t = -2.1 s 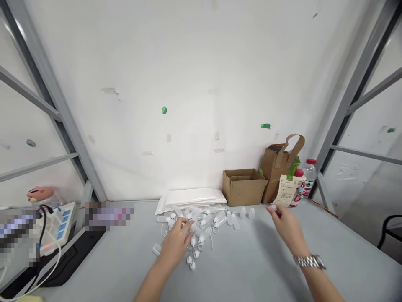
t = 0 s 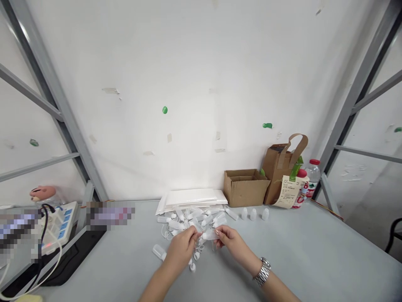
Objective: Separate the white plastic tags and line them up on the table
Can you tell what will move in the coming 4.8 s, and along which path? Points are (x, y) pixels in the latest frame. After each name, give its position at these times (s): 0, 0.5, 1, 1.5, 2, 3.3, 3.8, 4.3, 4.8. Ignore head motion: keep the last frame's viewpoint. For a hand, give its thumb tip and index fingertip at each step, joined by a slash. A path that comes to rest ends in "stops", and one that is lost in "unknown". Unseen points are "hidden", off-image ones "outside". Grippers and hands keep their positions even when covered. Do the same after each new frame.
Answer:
left hand: (198, 231)/(195, 244) (196, 225)/(194, 238) (189, 224)/(189, 235) (204, 238)/(204, 246) (200, 231)/(197, 247) (206, 229)/(202, 249) (208, 244)/(200, 256) (208, 243)/(210, 245) (202, 236)/(204, 247)
right hand: (215, 229)/(214, 236) (214, 228)/(213, 233) (218, 224)/(219, 235) (214, 230)/(214, 243) (210, 237)/(209, 240) (223, 240)/(211, 239) (230, 236)/(218, 232) (223, 241)/(210, 239) (221, 235)/(215, 232)

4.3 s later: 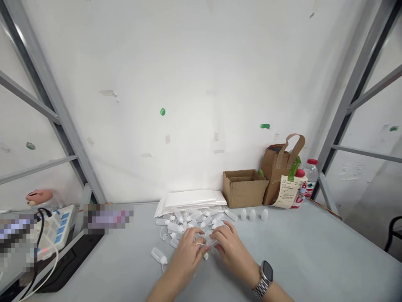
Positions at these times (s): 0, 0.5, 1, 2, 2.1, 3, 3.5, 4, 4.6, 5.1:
small translucent white plastic bottle-shaped tag: (211, 242) (214, 235) (238, 213) (260, 216) (247, 217) (259, 220) (265, 220) stops
small translucent white plastic bottle-shaped tag: hidden hidden (219, 223) (219, 223) (219, 223) (219, 223) (219, 223) (221, 230) (207, 243) (214, 231)
left hand: (208, 245)/(210, 247) (201, 238)/(204, 249) (183, 225)/(186, 233) (197, 235)/(197, 247) (196, 234)/(196, 247) (197, 235)/(198, 248) (197, 234)/(198, 248) (198, 234)/(198, 242) (199, 235)/(197, 251) (195, 230)/(193, 248)
right hand: (222, 243)/(209, 240) (220, 237)/(214, 234) (237, 215)/(235, 215) (249, 212)/(259, 214) (240, 215)/(244, 214) (262, 227)/(254, 224) (260, 214)/(263, 211) (224, 230)/(220, 230) (211, 247)/(206, 242) (219, 234)/(215, 230)

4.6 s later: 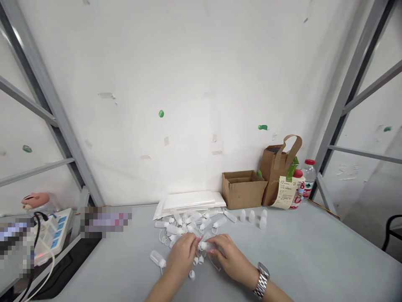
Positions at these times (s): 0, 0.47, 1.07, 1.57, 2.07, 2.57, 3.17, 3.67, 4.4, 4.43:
small translucent white plastic bottle-shaped tag: (206, 246) (213, 233) (207, 247) (208, 244) (208, 243) (207, 245) (215, 239) (218, 234) (219, 244) (219, 244)
left hand: (198, 237)/(196, 253) (194, 232)/(192, 251) (201, 240)/(200, 254) (199, 239)/(198, 251) (198, 238)/(198, 251) (201, 240)/(200, 253) (204, 244)/(203, 253) (209, 258)/(208, 249) (206, 251)/(207, 260) (206, 251)/(207, 261)
right hand: (211, 249)/(205, 244) (218, 236)/(215, 232) (210, 251)/(206, 247) (212, 245)/(209, 245) (211, 245)/(207, 239) (210, 247)/(202, 242) (225, 242)/(216, 238) (222, 237)/(217, 233) (226, 243)/(218, 244) (227, 242)/(220, 244)

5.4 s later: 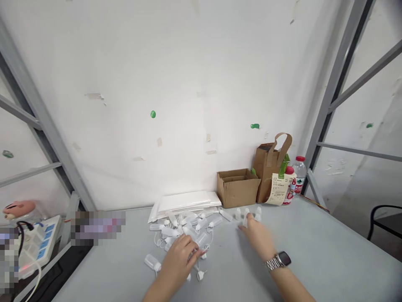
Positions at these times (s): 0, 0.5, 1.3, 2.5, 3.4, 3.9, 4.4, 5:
small translucent white plastic bottle-shaped tag: (236, 231) (246, 226) stops
small translucent white plastic bottle-shaped tag: (215, 221) (214, 224) (203, 244) stops
left hand: (201, 249)/(199, 256) (201, 246)/(200, 254) (196, 240)/(198, 246) (194, 239)/(201, 241) (195, 241)/(196, 254) stops

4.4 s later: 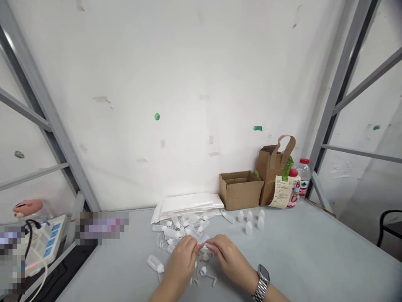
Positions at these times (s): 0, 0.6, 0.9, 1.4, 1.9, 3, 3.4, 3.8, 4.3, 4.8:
small translucent white plastic bottle-shaped tag: (205, 247) (206, 246) (206, 248) (218, 233) (211, 247) (231, 218) (236, 228) (238, 225) stops
left hand: (198, 242)/(199, 257) (198, 241)/(197, 257) (199, 242)/(197, 258) (205, 253)/(197, 263) (204, 254)/(205, 261) (197, 248)/(197, 257) (200, 251)/(200, 258) (199, 256)/(201, 255) (200, 254)/(202, 253) (202, 250)/(204, 241)
right hand: (211, 246)/(205, 245) (210, 249)/(206, 244) (209, 252)/(204, 245) (222, 236)/(215, 229) (217, 249)/(208, 246) (231, 221)/(232, 219) (235, 229)/(235, 226) (237, 227)/(237, 224) (237, 224)/(238, 220) (228, 214)/(227, 218)

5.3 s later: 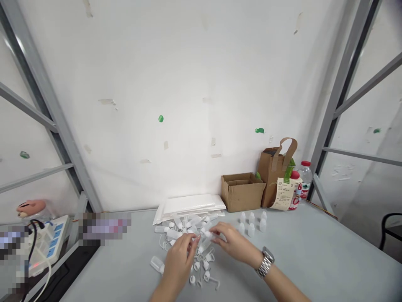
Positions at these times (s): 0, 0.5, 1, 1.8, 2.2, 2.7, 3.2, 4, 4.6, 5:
small translucent white plastic bottle-shaped tag: (207, 237) (208, 249) (206, 251) (207, 252) (206, 250) (206, 249) (207, 244) (209, 243) (211, 250) (210, 252)
left hand: (197, 240)/(199, 242) (198, 240)/(195, 250) (191, 235)/(190, 248) (203, 246)/(203, 259) (200, 244)/(201, 257) (200, 242)/(199, 257) (199, 241)/(199, 255) (199, 242)/(199, 257) (203, 246)/(205, 255) (200, 243)/(200, 247)
right hand: (215, 237)/(210, 234) (208, 255)/(203, 245) (207, 257)/(207, 256) (208, 242)/(209, 252) (209, 239)/(208, 251) (209, 241)/(207, 248) (209, 241)/(204, 238) (219, 245)/(210, 242) (213, 254)/(207, 247) (211, 259)/(202, 247)

